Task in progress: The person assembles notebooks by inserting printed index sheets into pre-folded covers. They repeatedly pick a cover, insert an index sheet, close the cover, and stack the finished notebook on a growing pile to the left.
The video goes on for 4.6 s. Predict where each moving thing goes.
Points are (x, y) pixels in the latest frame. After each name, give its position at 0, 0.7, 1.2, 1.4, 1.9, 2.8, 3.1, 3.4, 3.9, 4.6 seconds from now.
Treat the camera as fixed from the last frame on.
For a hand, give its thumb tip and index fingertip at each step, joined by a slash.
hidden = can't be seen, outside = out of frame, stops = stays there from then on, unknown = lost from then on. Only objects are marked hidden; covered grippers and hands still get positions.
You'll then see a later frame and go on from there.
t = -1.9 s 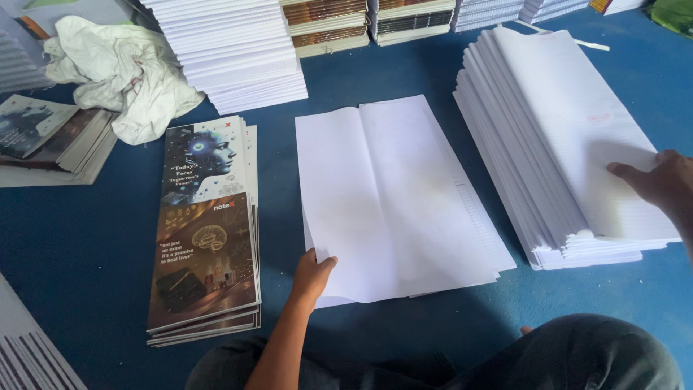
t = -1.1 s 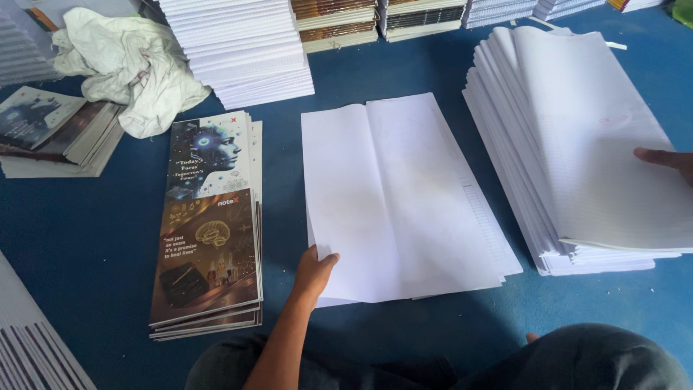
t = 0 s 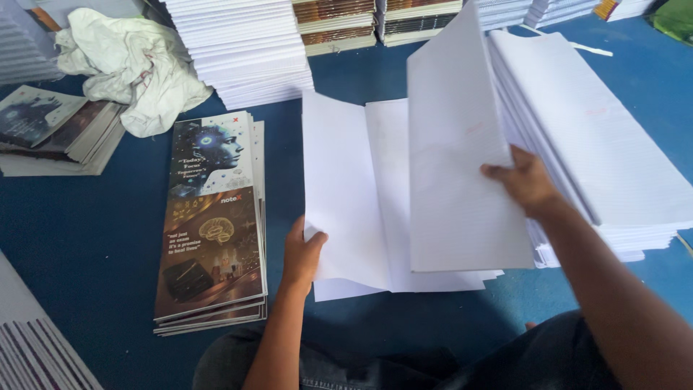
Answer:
folded bundle of ruled pages: (460, 157) (420, 180) (427, 186) hidden hidden hidden hidden hidden hidden hidden
white printed index sheet: (368, 195) (362, 190) (398, 196) (401, 195) (394, 193) (382, 186) (381, 184) (381, 183) (377, 190) (386, 209)
left hand: (325, 235)/(323, 217) (370, 245)/(366, 216) (385, 249)/(373, 227) (376, 227)/(371, 218) (346, 210)/(343, 197) (334, 204)/(331, 193) (335, 202)/(331, 192) (338, 201)/(350, 197) (353, 214)/(357, 210) (354, 220)/(361, 220)
right hand: (486, 168)/(493, 155) (442, 193)/(445, 183) (431, 199)/(432, 189) (429, 199)/(430, 193) (418, 198)/(414, 183) (410, 202)/(406, 189) (411, 202)/(408, 187) (413, 203)/(409, 188) (410, 211)/(403, 196) (417, 198)/(405, 218)

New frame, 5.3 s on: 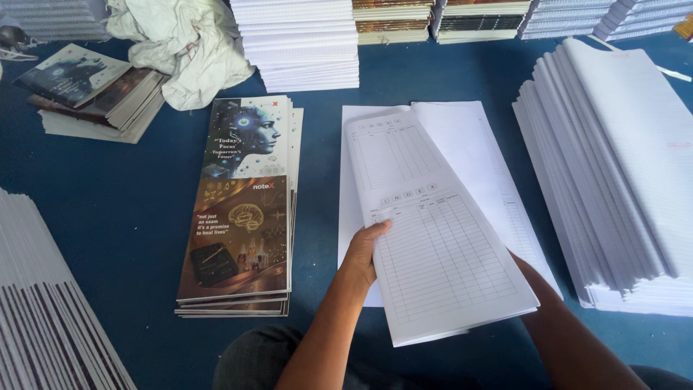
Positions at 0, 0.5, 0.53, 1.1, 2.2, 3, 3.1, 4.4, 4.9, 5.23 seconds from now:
white printed index sheet: (424, 217) (421, 221) (421, 222) (425, 193) (447, 212) stops
printed noteX notebook cover: (241, 188) (241, 188) (241, 188) (241, 188) (241, 188) (240, 187) (246, 185) (263, 187) (260, 185) (271, 175)
left hand: (388, 222)/(397, 225) (390, 230)/(394, 231) (390, 231)/(394, 231) (394, 225)/(393, 221) (389, 246)/(382, 255) (302, 235)/(256, 216) (306, 235)/(268, 214) (315, 227)/(305, 197) (311, 238)/(300, 207) (318, 223)/(304, 190)
right hand: (474, 243)/(456, 243) (450, 217)/(442, 231) (447, 223)/(441, 234) (445, 224)/(454, 205) (461, 235)/(471, 227) (461, 236)/(467, 229) (460, 235)/(467, 228) (458, 233)/(466, 228) (461, 235)/(468, 229) (462, 233)/(471, 226)

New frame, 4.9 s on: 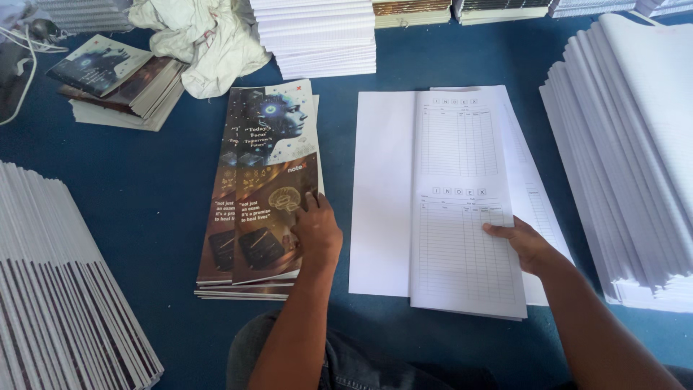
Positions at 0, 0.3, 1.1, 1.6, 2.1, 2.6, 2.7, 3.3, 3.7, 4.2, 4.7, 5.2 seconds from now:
white printed index sheet: (463, 200) (468, 199) (503, 174) (513, 174) (494, 183) hidden hidden hidden hidden hidden hidden hidden
printed noteX notebook cover: (277, 173) (287, 163) (367, 173) (409, 174) (432, 182) (451, 183) (452, 183) (445, 181) (446, 177) (445, 175) (446, 174) (448, 170)
left hand: (327, 226)/(316, 195) (334, 211)/(320, 178) (408, 231)/(393, 193) (454, 230)/(443, 195) (483, 243)/(474, 205) (515, 242)/(499, 212) (483, 228)/(470, 208) (395, 217)/(387, 199) (394, 213)/(389, 195) (394, 212)/(385, 190) (395, 211)/(388, 187) (401, 212)/(392, 185)
right hand: (481, 225)/(489, 220) (482, 223)/(493, 216) (525, 204)/(537, 189) (533, 205)/(543, 192) (495, 209)/(494, 199) (489, 211)/(479, 199) (490, 213)/(482, 199) (481, 216)/(476, 202) (480, 216)/(476, 200) (483, 215)/(477, 204) (488, 217)/(482, 208) (493, 229)/(485, 213)

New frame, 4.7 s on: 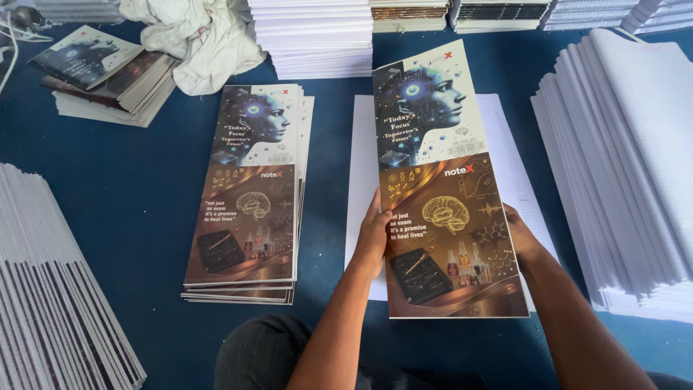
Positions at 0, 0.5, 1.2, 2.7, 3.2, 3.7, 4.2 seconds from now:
printed noteX notebook cover: (440, 177) (442, 172) (439, 184) (440, 189) (434, 191) (407, 187) (321, 158)
left hand: (388, 213)/(381, 189) (394, 213)/(385, 186) (408, 222)/(393, 189) (414, 237)/(407, 217) (409, 240)/(411, 213) (374, 234)/(374, 209) (277, 224)/(277, 200)
right hand: (480, 220)/(475, 211) (485, 232)/(477, 216) (478, 216)/(469, 213) (471, 231)/(467, 229) (463, 233)/(463, 231) (438, 227)/(436, 221) (372, 203)/(368, 198)

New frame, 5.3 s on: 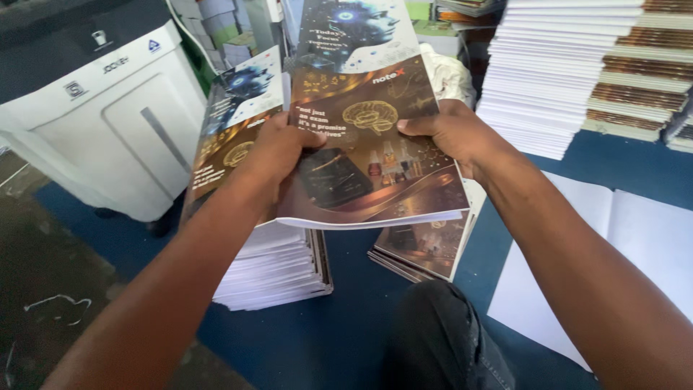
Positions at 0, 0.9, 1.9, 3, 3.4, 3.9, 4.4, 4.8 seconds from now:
printed noteX notebook cover: (363, 92) (241, 114) (248, 139) (248, 146) (242, 147) (243, 146) (248, 133) (248, 133)
left hand: (322, 135)/(326, 121) (199, 167)/(200, 156) (211, 183)/(209, 181) (212, 193)/(198, 159) (203, 198)/(197, 167) (209, 196)/(201, 159) (292, 125)/(297, 116) (421, 89)/(411, 98)
right hand: (403, 125)/(404, 126) (267, 146)/(269, 143) (274, 173)/(281, 165) (271, 185)/(298, 149) (262, 186)/(284, 152) (269, 171)/(287, 149) (340, 131)/(358, 118) (453, 138)/(465, 129)

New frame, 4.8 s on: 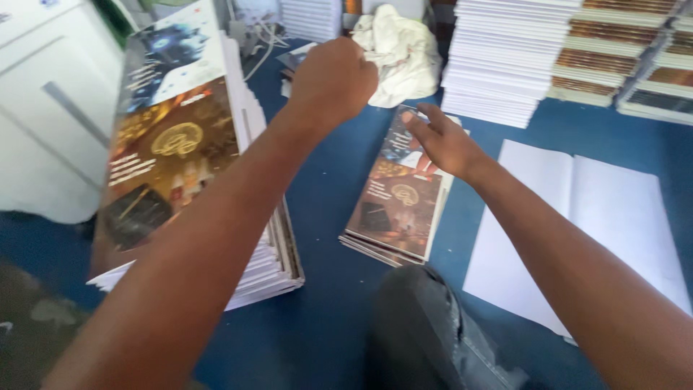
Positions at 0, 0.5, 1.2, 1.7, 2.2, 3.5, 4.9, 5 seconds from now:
white printed index sheet: (574, 233) (574, 233) (574, 233) (590, 228) (591, 226) (603, 223) (597, 224) (597, 224)
left hand: (366, 64)/(357, 75) (520, 147)/(509, 158) (501, 254)/(481, 244) (499, 245)/(484, 247) (513, 250)/(504, 258) (533, 240)/(525, 252) (513, 248)/(489, 232) (517, 249)/(493, 234)
right hand: (406, 118)/(420, 107) (552, 155)/(563, 152) (577, 263)/(595, 254) (571, 318)/(577, 268) (572, 315)/(577, 265) (550, 264)/(554, 266) (577, 249)/(585, 261) (575, 250)/(584, 262)

